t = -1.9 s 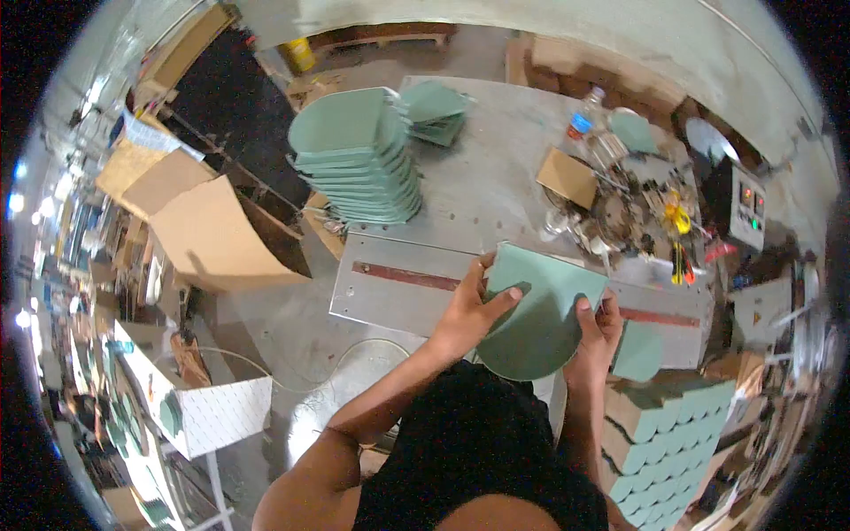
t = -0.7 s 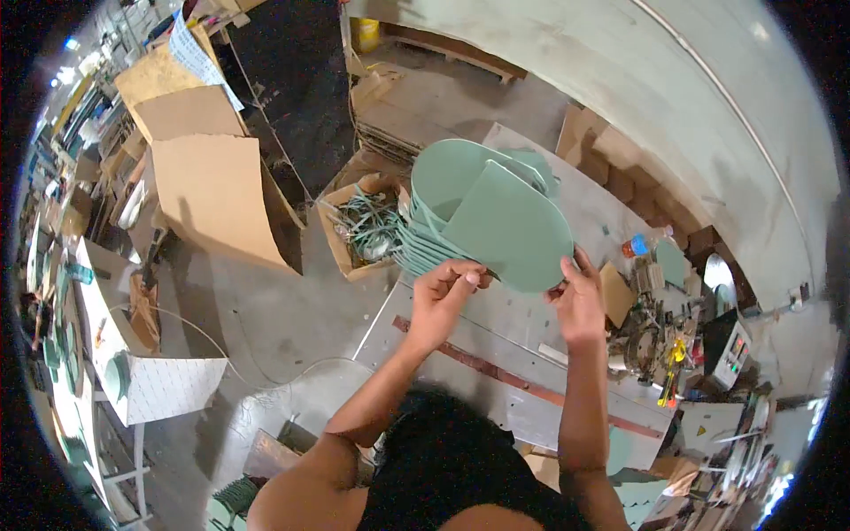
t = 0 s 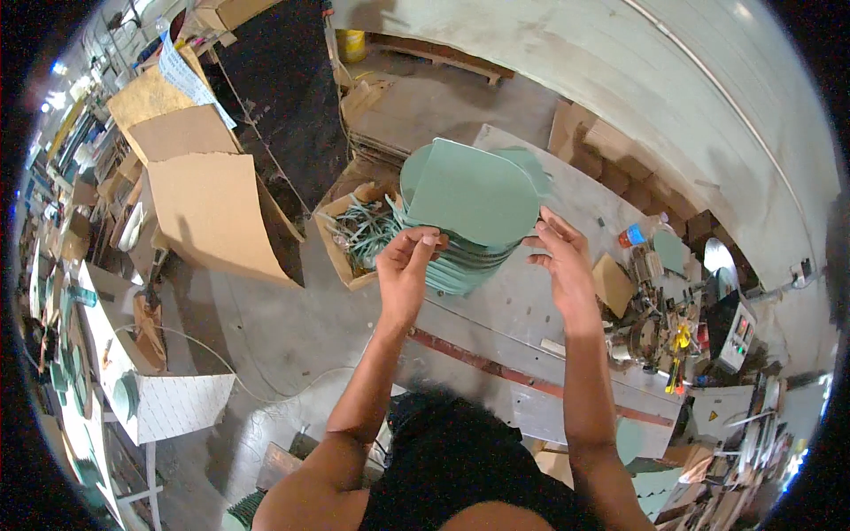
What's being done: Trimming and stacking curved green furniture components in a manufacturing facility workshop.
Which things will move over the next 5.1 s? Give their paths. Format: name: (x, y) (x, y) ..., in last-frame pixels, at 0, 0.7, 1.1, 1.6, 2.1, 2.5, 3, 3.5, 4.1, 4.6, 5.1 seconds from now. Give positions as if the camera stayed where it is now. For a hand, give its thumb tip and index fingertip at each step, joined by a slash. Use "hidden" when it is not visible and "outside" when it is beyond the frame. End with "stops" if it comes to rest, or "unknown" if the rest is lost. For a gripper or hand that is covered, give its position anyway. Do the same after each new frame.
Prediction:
green arch-shaped panel: (628, 439) (628, 439) (628, 439) (628, 439) (628, 439) (628, 439) (628, 439) (628, 439) (628, 439) (628, 439) (601, 436)
left hand: (428, 237)/(439, 237) (532, 379)/(531, 382) (574, 375)/(565, 380) (582, 383)/(569, 382) (598, 391)/(594, 381) (566, 401)/(566, 396) (568, 396)/(566, 392) (591, 384)/(589, 381) (577, 391)/(572, 390) (581, 384)/(575, 390) (554, 386)/(545, 410)
right hand: (542, 227)/(538, 214) (617, 398)/(609, 393) (679, 393)/(675, 389) (720, 326)/(732, 328) (719, 324)/(732, 319) (709, 338)/(723, 334) (715, 330)/(730, 326) (715, 328)/(728, 325) (713, 330)/(728, 325) (646, 433)/(654, 435) (591, 439)/(613, 434)

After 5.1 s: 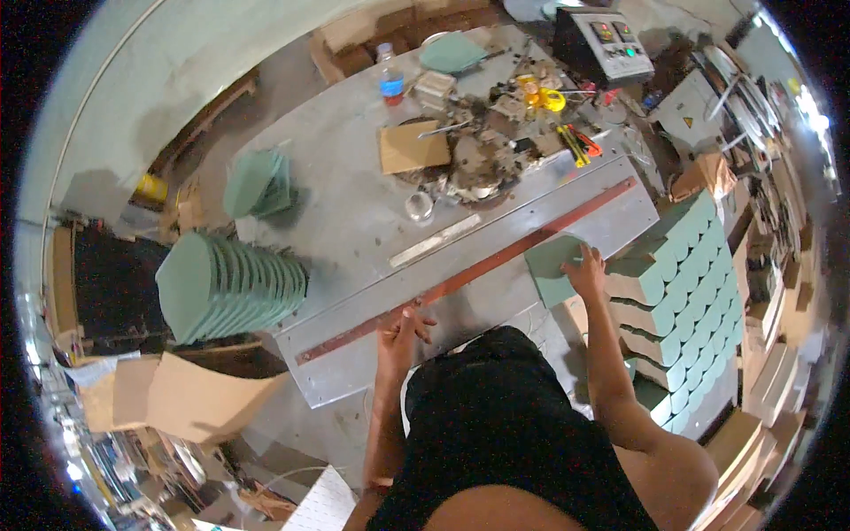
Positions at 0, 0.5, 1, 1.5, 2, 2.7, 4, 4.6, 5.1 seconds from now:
green arch-shaped panel: (558, 269) (522, 293) (526, 297) (519, 285) (504, 283) (512, 278) (492, 262) (480, 252) (466, 244)
left hand: (407, 310)/(428, 331) (396, 341)/(412, 340) (454, 353)/(463, 349) (484, 344)/(488, 338) (479, 345)/(482, 338) (475, 351)/(477, 340) (490, 330)/(476, 317) (469, 286)/(459, 259) (462, 281)/(451, 256)
right hand: (566, 268)/(584, 244) (543, 283)/(560, 264) (532, 327)/(537, 278) (514, 309)/(521, 269) (509, 302)/(516, 261) (511, 295)/(518, 254) (497, 285)/(508, 255) (495, 282)/(510, 251) (487, 276)/(502, 246)

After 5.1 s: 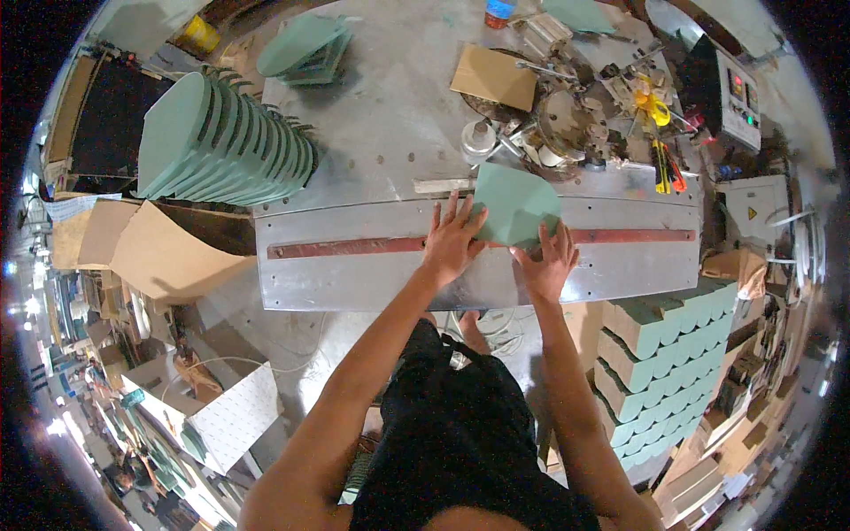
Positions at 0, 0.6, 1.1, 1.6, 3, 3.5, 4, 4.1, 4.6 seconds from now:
green arch-shaped panel: (514, 207) (459, 208) (437, 203) (430, 185) (396, 231) (458, 278) (500, 319) (509, 327) (505, 288)
left hand: (483, 243)/(485, 212) (444, 255)/(433, 219) (453, 272)/(425, 239) (420, 217)/(396, 191) (374, 249)/(378, 235) (460, 317)/(480, 323) (414, 241)/(444, 166) (474, 260)/(472, 176) (447, 286)/(443, 257)
right hand: (512, 251)/(541, 228) (475, 249)/(493, 216) (439, 245)/(453, 211) (453, 233)/(452, 190) (454, 234)/(463, 193) (514, 249)/(533, 203) (567, 284)/(578, 248) (571, 291)/(583, 254) (566, 261)/(573, 228)

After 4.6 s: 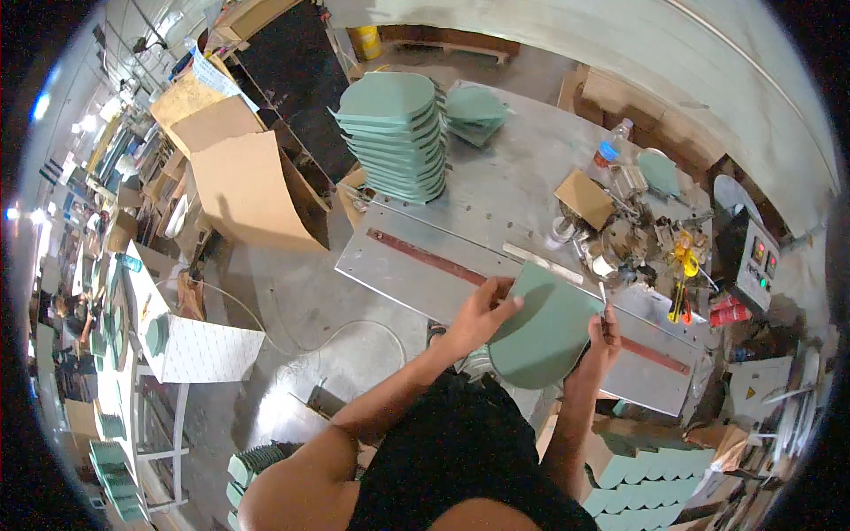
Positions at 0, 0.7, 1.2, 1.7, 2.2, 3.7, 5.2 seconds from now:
green arch-shaped panel: (543, 325) (479, 202) (382, 83) (392, 101) (398, 112) (392, 92) (392, 92)
left hand: (516, 294)/(515, 284) (422, 226)/(430, 199) (334, 72)/(350, 77) (359, 84)/(358, 83) (356, 99)/(358, 96) (468, 351)/(462, 353) (732, 238)/(730, 219)
right hand: (591, 318)/(602, 301) (536, 182)/(540, 164) (507, 243)/(510, 240) (505, 252)/(506, 250) (502, 248)/(505, 248) (425, 481)/(417, 483) (511, 524)/(503, 519)

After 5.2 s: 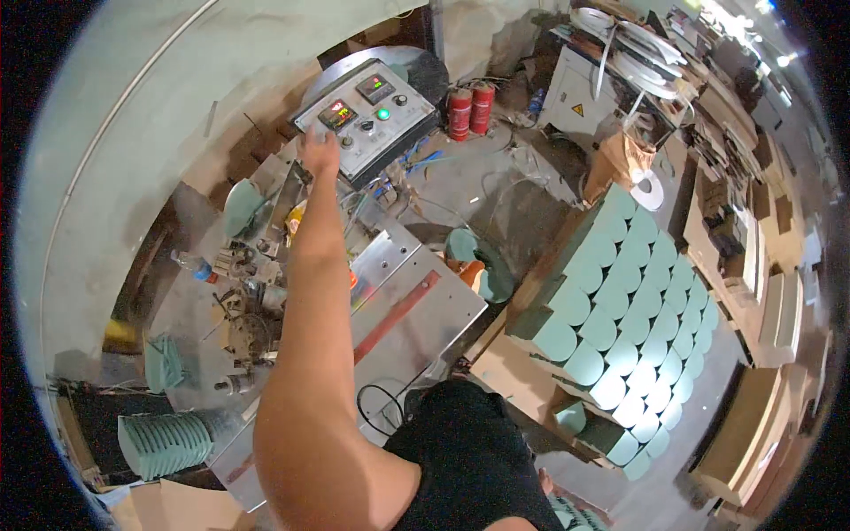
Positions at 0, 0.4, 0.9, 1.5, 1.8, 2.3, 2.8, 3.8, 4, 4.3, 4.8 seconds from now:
stack of green arch-shaped panels: (570, 418) (570, 418) (570, 418) (570, 418) (570, 418) (570, 418) (559, 421) (584, 453) (610, 454) (623, 448) (599, 449)
left hand: (329, 134)/(313, 127) (334, 126)/(306, 120) (289, 118)/(279, 111) (465, 171)/(466, 167) (554, 359)/(552, 353) (532, 424)/(522, 406) (554, 416)/(544, 403) (570, 450)/(564, 442) (598, 452)/(592, 444) (619, 446)/(610, 438) (593, 423)/(588, 428)
right hand: (546, 467)/(537, 470) (536, 458)/(529, 463) (522, 471)/(519, 472) (510, 489)/(506, 491) (542, 492)/(538, 493) (558, 470)/(553, 472) (560, 433)/(562, 431) (579, 465)/(590, 465) (613, 463)/(621, 461) (629, 457)/(632, 456) (600, 462)/(595, 455)

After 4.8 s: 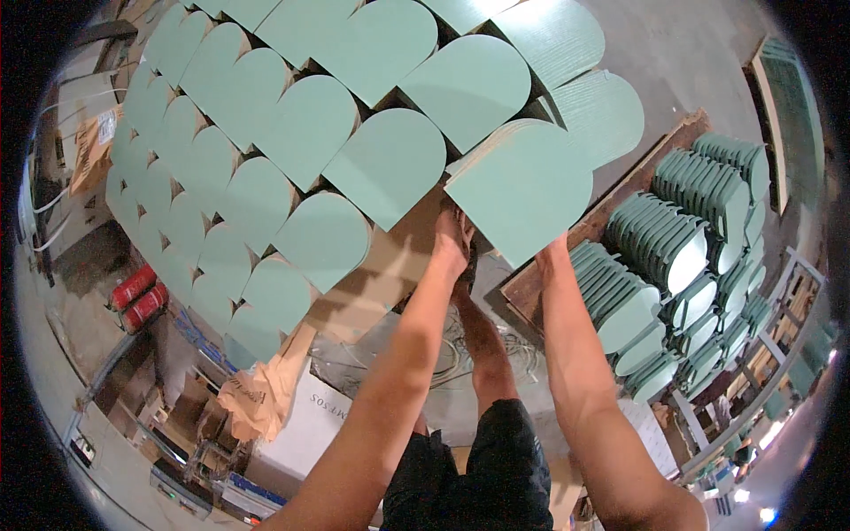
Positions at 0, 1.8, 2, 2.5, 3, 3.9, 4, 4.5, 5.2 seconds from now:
stack of green arch-shaped panels: (521, 189) (423, 469) (381, 507) outside outside outside stops
left hand: (448, 201)/(462, 198) (392, 416)/(384, 394) (374, 447)/(362, 437) (343, 498)/(342, 483) (320, 510)/(315, 509) (337, 508)/(340, 498) (369, 519)/(384, 516) (394, 518)/(406, 509) (436, 483)/(435, 466)
right hand: (554, 193)/(537, 187) (446, 403)/(440, 383) (384, 444)/(385, 423) (317, 493)/(323, 477) (273, 497)/(280, 485) (248, 479)/(250, 460) (236, 480)/(236, 463) (241, 468)/(238, 458) (189, 471)/(185, 466)

